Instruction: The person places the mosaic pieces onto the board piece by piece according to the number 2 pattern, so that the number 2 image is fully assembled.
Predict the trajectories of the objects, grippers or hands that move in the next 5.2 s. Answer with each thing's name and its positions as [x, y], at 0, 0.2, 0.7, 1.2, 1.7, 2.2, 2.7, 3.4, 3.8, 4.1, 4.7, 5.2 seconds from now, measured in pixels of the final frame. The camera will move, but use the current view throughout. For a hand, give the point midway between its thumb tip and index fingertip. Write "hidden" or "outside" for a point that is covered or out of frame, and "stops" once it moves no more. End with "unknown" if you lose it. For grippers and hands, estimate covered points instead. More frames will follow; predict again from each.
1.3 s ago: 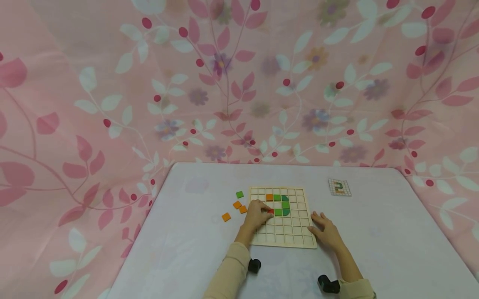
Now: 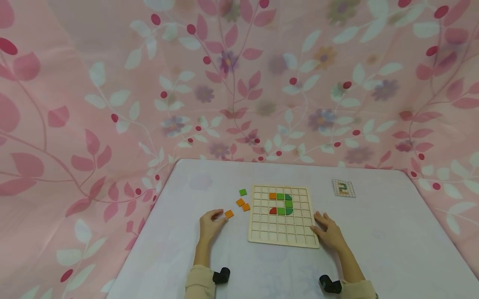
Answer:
green square mosaic tile: [243, 192] [243, 192] [243, 192] [243, 192] [243, 192] [243, 193] [243, 194] [252, 200] [264, 210] [269, 214] [273, 218] [273, 219]
left hand: [223, 216] [225, 217] [228, 214] [229, 205] [239, 194] [240, 195] [239, 195] [248, 202] [259, 212] [265, 216] [270, 220] [270, 220]

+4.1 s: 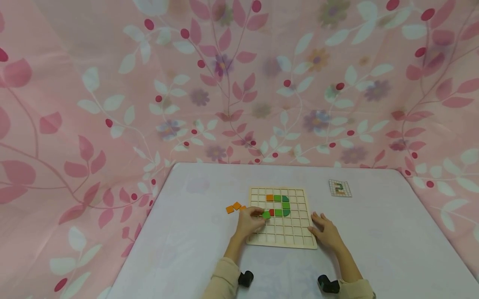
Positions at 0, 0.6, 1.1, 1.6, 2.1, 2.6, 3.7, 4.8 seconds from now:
left hand: [263, 218] [267, 221] [268, 222] [268, 220] [269, 221] [268, 221] [239, 208] [229, 211]

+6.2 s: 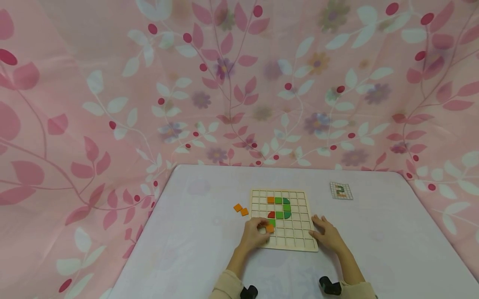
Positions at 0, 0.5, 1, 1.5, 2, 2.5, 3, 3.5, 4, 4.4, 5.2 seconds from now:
left hand: [268, 230] [269, 231] [272, 231] [272, 232] [273, 232] [275, 232] [274, 231] [273, 231] [275, 230] [256, 220] [239, 208]

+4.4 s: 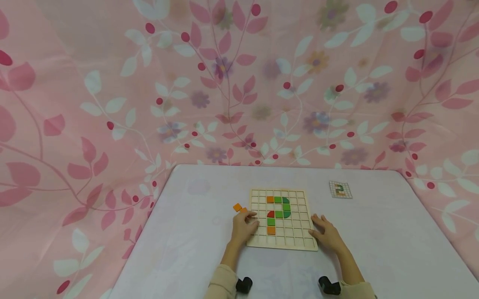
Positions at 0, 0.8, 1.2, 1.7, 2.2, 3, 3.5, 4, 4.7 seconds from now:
orange square mosaic tile: [237, 208] [238, 206] [237, 208] [238, 209] [241, 213] [278, 229] stops
left hand: [256, 220] [238, 208] [237, 208] [236, 209] [241, 214] [278, 230] [279, 232] [280, 231] [240, 213]

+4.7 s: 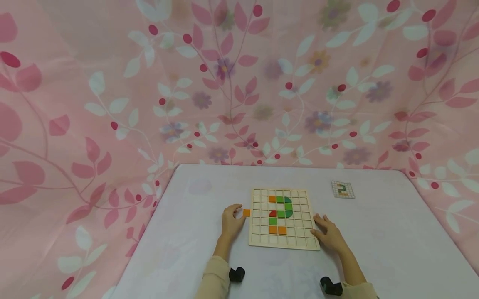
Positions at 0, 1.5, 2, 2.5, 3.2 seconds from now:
orange square mosaic tile: [247, 213] [270, 218] [281, 223] [287, 228] [291, 232]
left hand: [242, 213] [268, 220] [279, 225] [285, 230] [292, 232]

